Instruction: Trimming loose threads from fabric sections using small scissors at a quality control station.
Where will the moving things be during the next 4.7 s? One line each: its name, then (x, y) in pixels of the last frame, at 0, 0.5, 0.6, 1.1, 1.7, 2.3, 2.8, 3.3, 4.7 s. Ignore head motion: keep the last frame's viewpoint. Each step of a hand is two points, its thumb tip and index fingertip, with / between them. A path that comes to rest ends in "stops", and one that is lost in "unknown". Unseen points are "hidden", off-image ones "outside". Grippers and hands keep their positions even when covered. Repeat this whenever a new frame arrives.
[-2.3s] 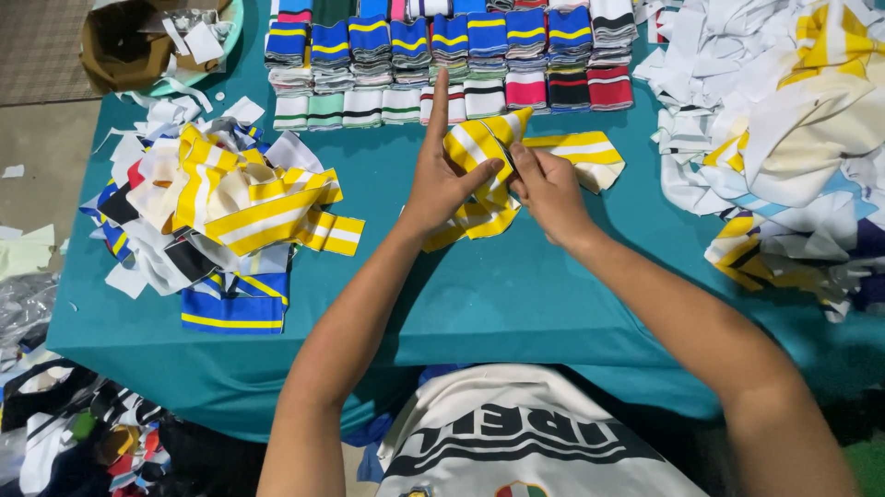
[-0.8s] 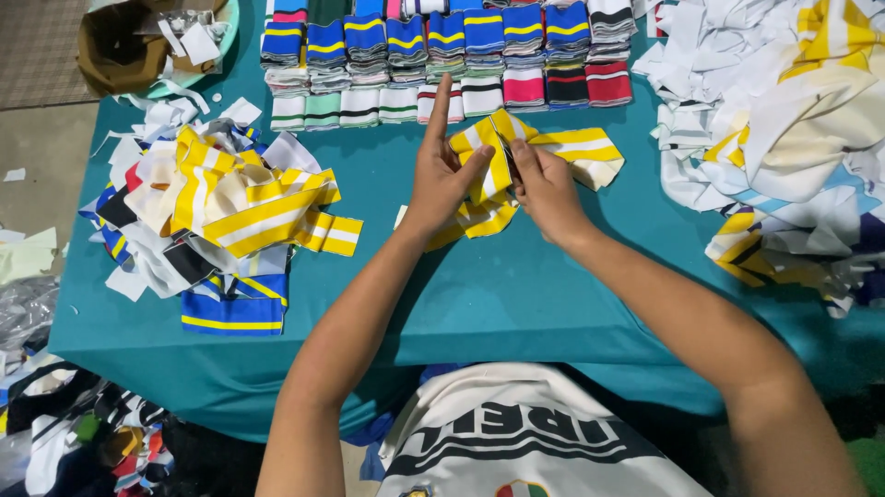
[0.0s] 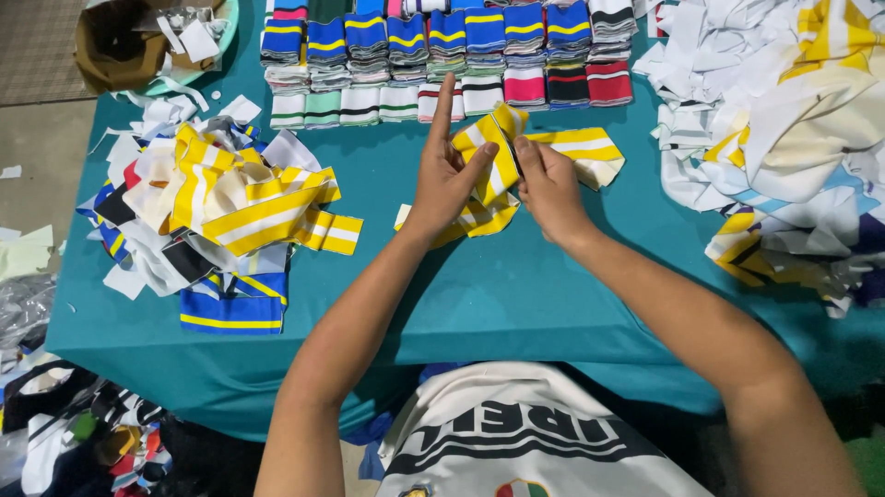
small red and green thread snips: (516, 160) (518, 159) (518, 160) (518, 159) (513, 152) (511, 151) (510, 158) (512, 144) (546, 155)
long yellow and white striped fabric strip: (487, 166) (490, 165) (491, 167) (491, 174) (488, 182) (488, 185) (487, 188) (485, 183) (464, 159)
left hand: (495, 143)/(452, 79) (499, 146)/(454, 78) (500, 149)/(458, 77) (500, 152)/(459, 77) (498, 146)/(481, 91) (501, 155)/(490, 98) (498, 162)/(485, 98) (497, 162)/(486, 96) (356, 95)/(346, 71)
right hand: (517, 142)/(511, 166) (518, 140)/(509, 164) (518, 138)/(505, 154) (520, 139)/(512, 165) (518, 139)/(508, 166) (517, 140)/(510, 166) (519, 140)/(505, 176) (523, 132)/(512, 172) (522, 169)/(533, 175)

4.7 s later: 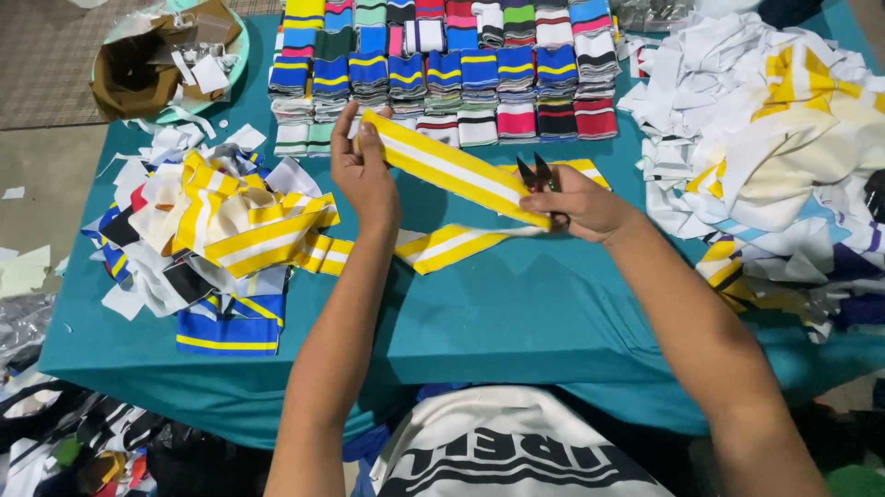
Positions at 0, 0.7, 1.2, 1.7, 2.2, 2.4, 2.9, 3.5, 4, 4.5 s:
small red and green thread snips: (541, 184) (573, 160) (528, 186) (544, 178) (606, 138) (579, 150) (565, 158) (591, 136) (578, 150) (543, 181)
long yellow and white striped fabric strip: (463, 186) (438, 204) (451, 217) (450, 215) (461, 186) (357, 202) (290, 211) stops
short yellow and white striped fabric strip: (574, 171) (574, 171) (574, 171) (558, 181) (563, 169) (544, 175) (523, 180) (516, 213) (516, 219) (489, 226)
left hand: (362, 126)/(352, 103) (404, 128)/(415, 118) (454, 153)/(455, 131) (500, 183)/(494, 137) (454, 201)/(460, 180) (365, 159)/(365, 134) (493, 221)/(474, 135) (509, 195)/(521, 142) (518, 211)/(524, 110) (507, 171)/(502, 161)
right hand: (517, 196)/(528, 202) (543, 176)/(542, 158) (502, 198)/(502, 188) (516, 180)/(521, 174) (582, 131)/(590, 133) (556, 145)/(561, 145) (535, 165)/(535, 158) (559, 136)/(566, 135) (546, 157)/(549, 150) (501, 192)/(514, 156)

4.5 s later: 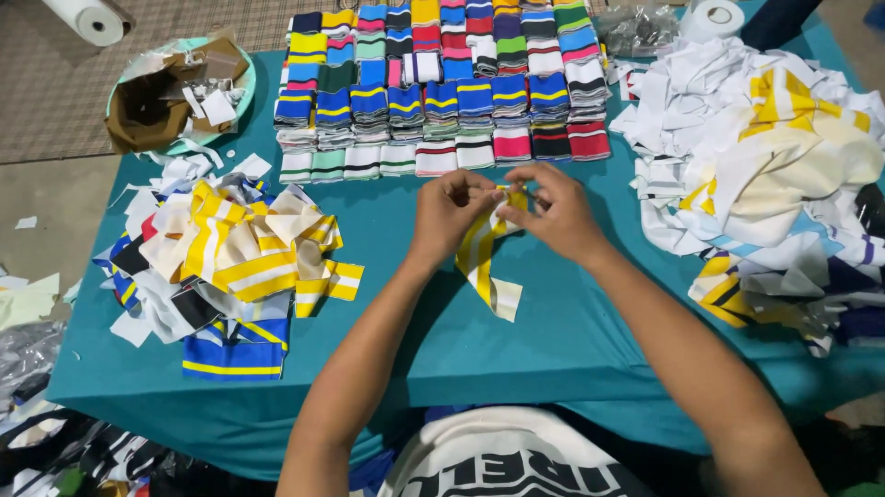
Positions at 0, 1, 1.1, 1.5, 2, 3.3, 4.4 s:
small red and green thread snips: (536, 202) (547, 187) (547, 186) (545, 185) (528, 206) (530, 208) (527, 199)
short yellow and white striped fabric strip: (485, 246) (418, 224) (373, 196) (329, 222) (323, 224) hidden hidden
left hand: (501, 193)/(496, 182) (409, 211)/(415, 190) (375, 183)/(378, 168) (343, 237)/(327, 205) (460, 229)/(443, 230) (289, 253)/(293, 242) (516, 239)/(513, 215)
right hand: (496, 212)/(507, 178) (529, 182)/(529, 193) (530, 181)/(530, 197) (533, 181)/(535, 195) (527, 217)/(526, 208) (529, 216)/(527, 207) (724, 120)/(740, 108)

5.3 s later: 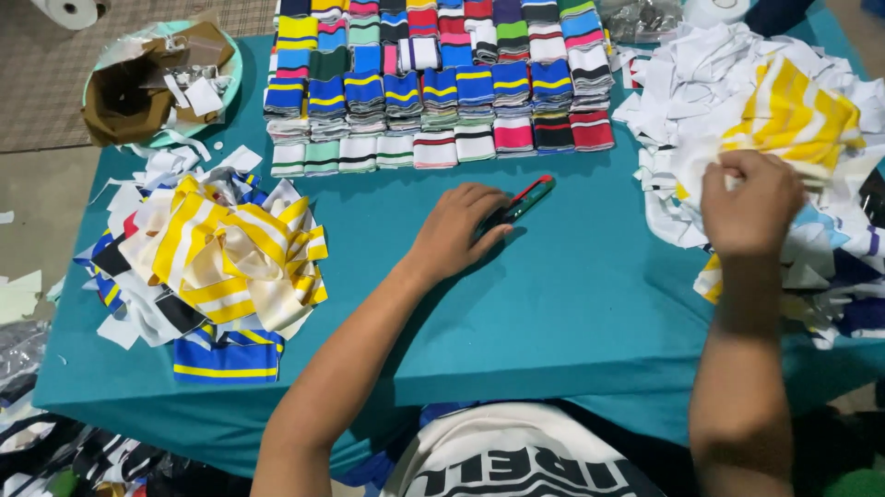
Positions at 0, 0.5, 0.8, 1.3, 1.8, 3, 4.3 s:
large yellow and white striped fabric panel: (781, 131) (500, 262) (514, 216) (500, 212) (483, 215) (482, 248) (446, 233)
left hand: (513, 229)/(511, 204) (504, 225)/(505, 213) (469, 193)/(485, 191) (417, 177)/(421, 185) (370, 196)/(371, 189) (518, 231)/(523, 200) (498, 239)/(498, 224)
right hand: (716, 164)/(722, 157) (498, 263)/(507, 195) (574, 161)/(569, 156) (595, 135)/(587, 138) (600, 133)/(581, 136) (530, 206)/(513, 198) (473, 258)/(471, 200)

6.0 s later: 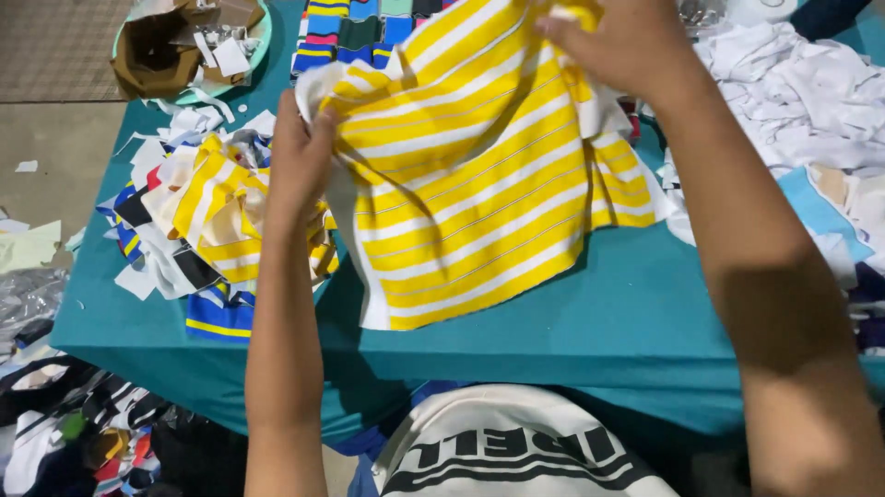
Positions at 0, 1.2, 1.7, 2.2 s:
small red and green thread snips: hidden hidden (529, 188) (552, 183)
large yellow and white striped fabric panel: (477, 166) (483, 145) (477, 138) (466, 137)
left hand: (333, 111)/(320, 90) (394, 220)/(390, 209) (419, 244)/(401, 237) (380, 215)/(366, 223)

